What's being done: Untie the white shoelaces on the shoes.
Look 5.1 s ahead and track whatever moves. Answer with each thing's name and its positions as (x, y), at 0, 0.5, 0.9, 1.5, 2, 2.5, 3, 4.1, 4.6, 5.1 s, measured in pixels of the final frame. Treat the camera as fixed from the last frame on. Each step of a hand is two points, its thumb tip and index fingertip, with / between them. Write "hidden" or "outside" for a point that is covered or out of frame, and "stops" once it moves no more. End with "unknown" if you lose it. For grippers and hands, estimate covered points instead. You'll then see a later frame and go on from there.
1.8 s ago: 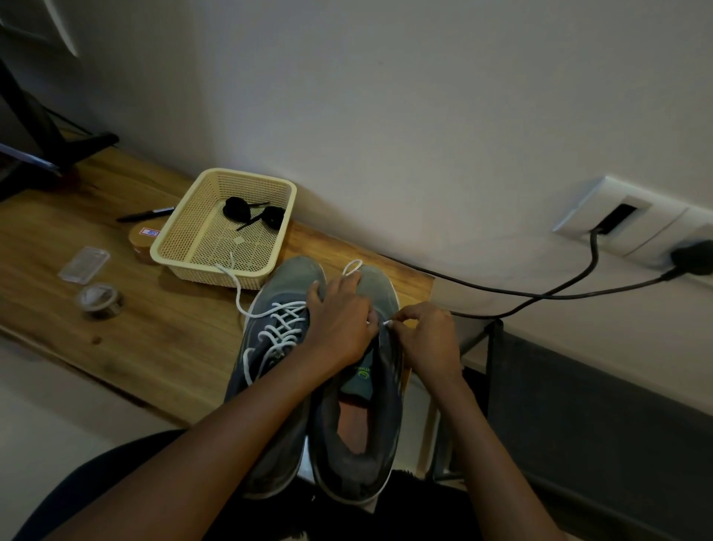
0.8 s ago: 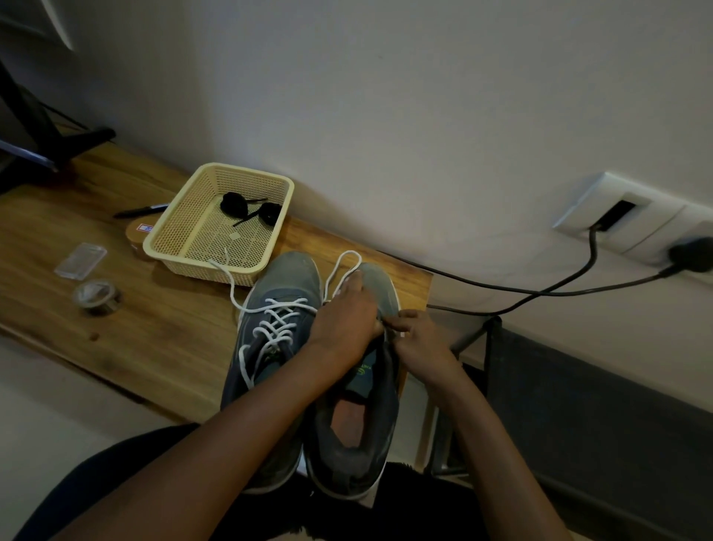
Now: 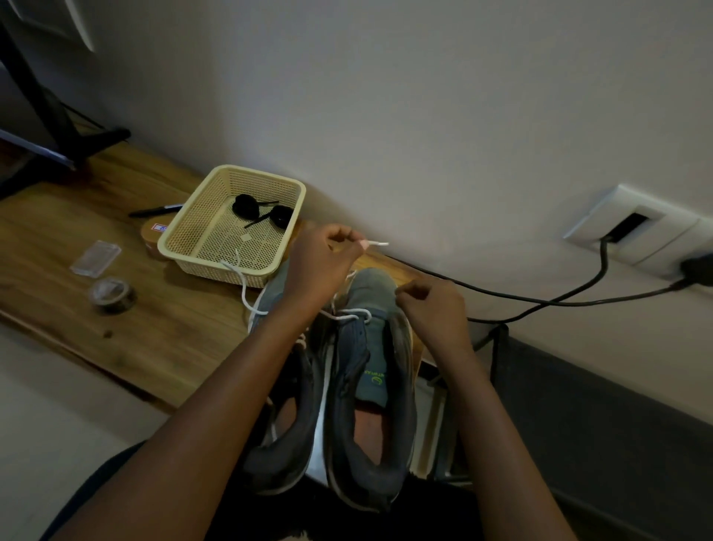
white shoelace: (348, 312) (334, 309) (373, 302) (382, 312) (380, 314) (371, 316) (371, 320) (385, 311) (370, 316) (370, 320)
left hand: (363, 238)/(362, 237) (338, 221)/(339, 220) (344, 265)/(343, 231) (384, 327)/(381, 307) (382, 350)/(370, 307) (380, 339)/(371, 305) stops
right hand: (395, 294)/(388, 293) (369, 293)/(368, 295) (400, 278)/(402, 263) (371, 310)/(373, 305) (396, 300)/(395, 298) (374, 307)/(375, 304) (376, 316)/(375, 308) (408, 295)/(409, 298) (378, 307)/(378, 305) (377, 311)/(375, 307)

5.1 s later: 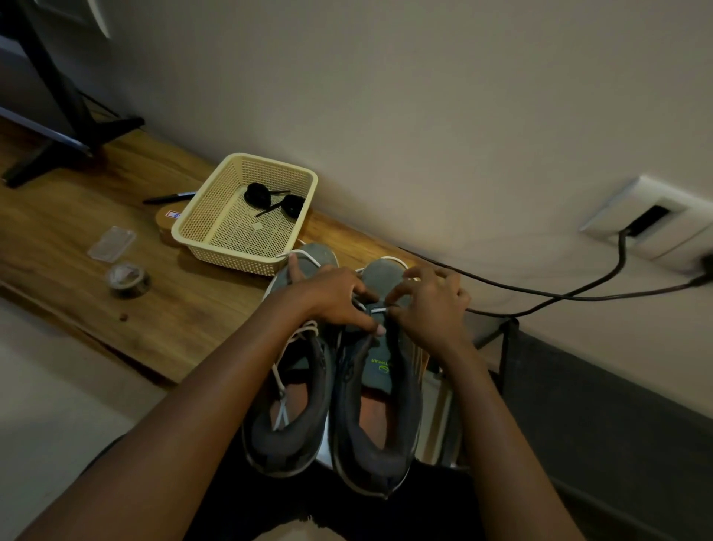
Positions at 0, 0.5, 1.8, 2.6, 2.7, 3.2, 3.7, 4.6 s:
white shoelace: (381, 310) (395, 301) (391, 304) (387, 304) (382, 308) (385, 305) stops
left hand: (386, 327)/(378, 295) (387, 296)/(376, 278) (376, 312)/(357, 313) (377, 309)/(352, 266) (376, 309)/(350, 265) (371, 307)/(352, 287) (375, 315)/(362, 291) (365, 310)/(365, 282)
right hand: (388, 302)/(386, 297) (412, 291)/(412, 282) (408, 294)/(408, 292) (392, 301)/(391, 291) (389, 303)/(385, 298) (396, 294)/(391, 282) (399, 296)/(396, 294) (403, 294)/(403, 295)

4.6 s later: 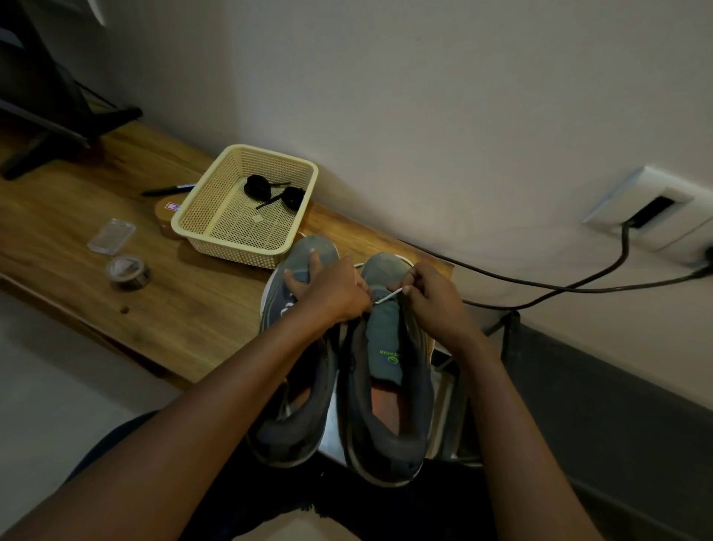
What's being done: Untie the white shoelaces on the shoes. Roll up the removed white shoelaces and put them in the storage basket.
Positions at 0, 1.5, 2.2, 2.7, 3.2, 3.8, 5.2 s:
grey sneaker: (385, 366) (377, 368) (394, 385) stops
white shoelace: (389, 296) (448, 256) (469, 161) (391, 376) (367, 392) (377, 398) (361, 392)
left hand: (366, 303)/(367, 275) (389, 265)/(380, 225) (415, 269)/(443, 286) (381, 414)/(365, 338) (335, 443)/(343, 374) (372, 427)/(347, 411) (306, 507)/(317, 492)
right hand: (405, 287)/(405, 288) (461, 250)/(455, 252) (686, 32)/outside (471, 364)/(461, 341) (394, 410)/(377, 401) (402, 446)/(413, 441) (442, 408)/(435, 448)

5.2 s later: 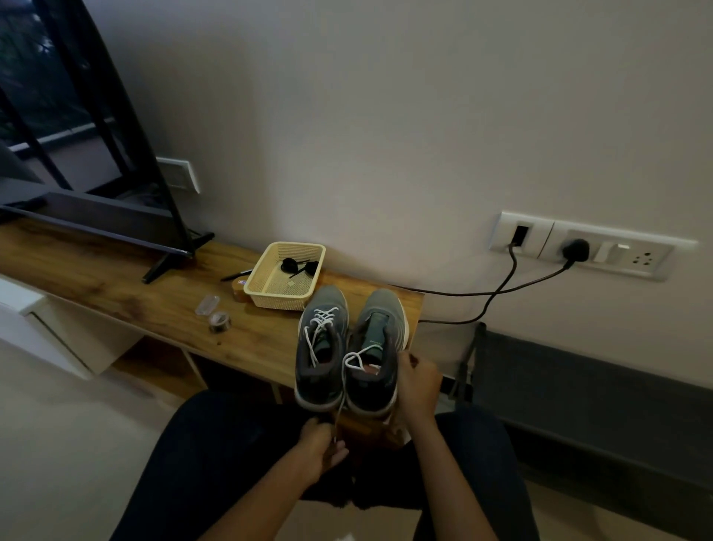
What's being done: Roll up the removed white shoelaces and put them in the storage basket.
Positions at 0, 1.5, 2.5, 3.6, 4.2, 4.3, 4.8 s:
grey sneaker: (377, 350) (381, 347) (380, 337) (368, 325) (349, 295) stops
grey sneaker: (321, 349) (321, 349) (323, 338) (320, 347) (313, 338) stops
white shoelace: (359, 359) (376, 348) hidden (370, 331) stops
left hand: (335, 435)/(341, 426) (370, 360)/(370, 358) (374, 386)/(366, 352) (302, 344)/(298, 325) (290, 308)/(290, 310) (273, 304)/(273, 304) (309, 311)/(272, 272)
right hand: (403, 355)/(396, 369) (397, 350)/(380, 341) (362, 340)/(367, 337) (388, 325)/(384, 318) (321, 312)/(317, 307) (321, 322)/(316, 314) (364, 273)/(370, 260)

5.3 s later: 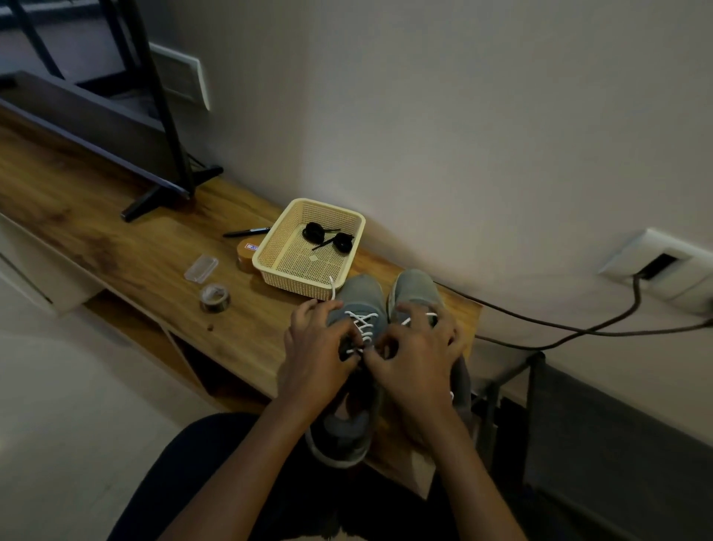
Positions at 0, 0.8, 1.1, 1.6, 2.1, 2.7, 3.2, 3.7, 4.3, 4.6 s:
left hand: (361, 352)/(360, 340) (363, 356)/(367, 334) (363, 343)/(356, 344) (365, 355)/(363, 341) (357, 348)/(363, 322) (352, 341)/(352, 317) (355, 331)/(350, 334) (368, 351)/(366, 338) (364, 344)/(364, 339) (359, 338)/(360, 336)
right hand: (367, 347)/(376, 341) (372, 350)/(378, 353) (370, 348)/(378, 354) (371, 347)/(377, 354) (373, 348)/(381, 355) (374, 349)/(381, 356) (375, 349)/(383, 356) (372, 352)/(386, 345) (371, 350)/(378, 349) (368, 345)/(379, 346)

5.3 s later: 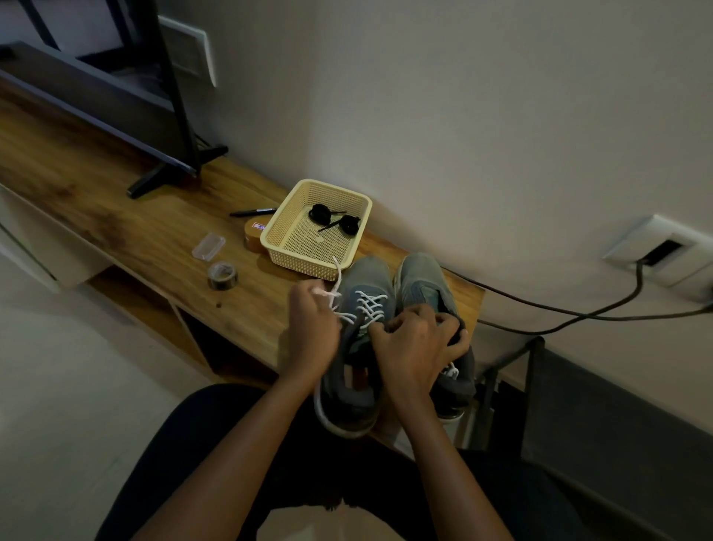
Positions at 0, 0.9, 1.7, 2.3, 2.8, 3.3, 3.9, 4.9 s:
left hand: (318, 283)/(327, 279) (357, 335)/(343, 331) (355, 332)/(343, 330) (357, 331)/(344, 330) (356, 332)/(342, 329) (356, 330)/(343, 329) (359, 329)/(343, 330) (358, 328)/(337, 313)
right hand: (380, 319)/(390, 326) (371, 320)/(371, 316) (381, 313)/(385, 308) (376, 315)/(377, 308) (378, 311)/(382, 305) (377, 313)/(379, 311) (366, 320)/(368, 316) (365, 324)/(365, 315)

